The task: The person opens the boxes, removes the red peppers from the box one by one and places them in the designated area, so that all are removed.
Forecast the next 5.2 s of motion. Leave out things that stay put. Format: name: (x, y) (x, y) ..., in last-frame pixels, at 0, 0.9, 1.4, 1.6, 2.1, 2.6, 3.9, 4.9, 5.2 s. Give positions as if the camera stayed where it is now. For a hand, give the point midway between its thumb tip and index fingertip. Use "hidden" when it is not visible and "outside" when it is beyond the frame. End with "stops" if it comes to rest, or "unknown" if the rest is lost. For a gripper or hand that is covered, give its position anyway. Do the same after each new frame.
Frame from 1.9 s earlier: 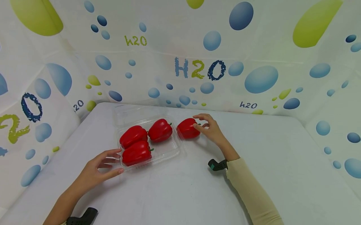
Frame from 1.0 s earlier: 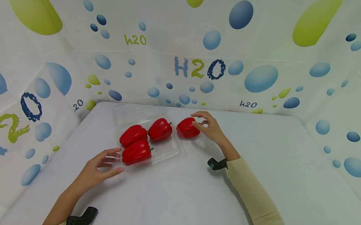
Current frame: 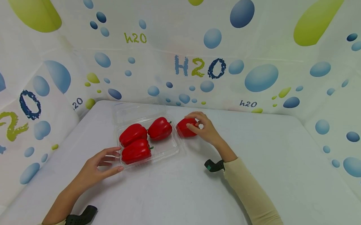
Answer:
right hand: (183, 122) (177, 125) (174, 126) (173, 126) (168, 127) (165, 127) (157, 130) (158, 132) (158, 133)

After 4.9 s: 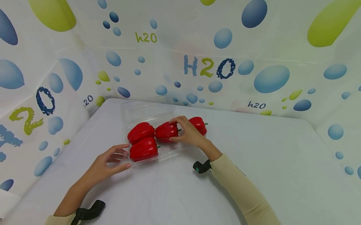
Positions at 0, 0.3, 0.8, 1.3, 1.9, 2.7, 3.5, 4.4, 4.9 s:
red bell pepper: (166, 132) (167, 133) (167, 134) (168, 134) (168, 135) (168, 134) (169, 135) (171, 134) (174, 133)
right hand: (166, 131) (166, 132) (166, 133) (166, 133) (167, 133) (169, 133) (171, 134) (173, 133) (176, 132)

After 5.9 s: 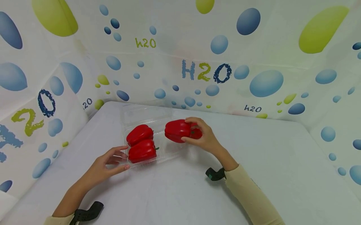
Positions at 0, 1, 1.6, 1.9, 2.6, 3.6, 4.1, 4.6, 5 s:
red bell pepper: (178, 131) (186, 130) (191, 129) (194, 128) (201, 125) (207, 123) (209, 122) (212, 123) (213, 123)
right hand: (181, 130) (188, 129) (194, 128) (197, 127) (203, 124) (209, 122) (211, 121) (214, 121) (215, 121)

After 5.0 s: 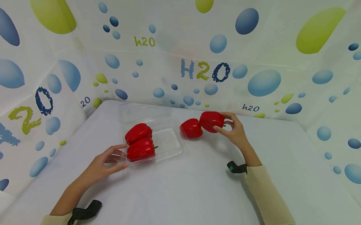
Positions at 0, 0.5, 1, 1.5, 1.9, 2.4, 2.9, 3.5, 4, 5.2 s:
red bell pepper: (212, 122) (214, 123) (215, 125) (215, 126) (213, 128) (212, 130) stops

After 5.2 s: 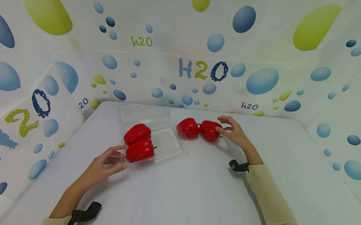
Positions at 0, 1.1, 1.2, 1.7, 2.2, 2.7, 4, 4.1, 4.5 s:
right hand: (213, 123) (210, 121) (210, 121) (207, 122) (201, 126) (199, 128) (184, 134) (182, 135) (177, 137)

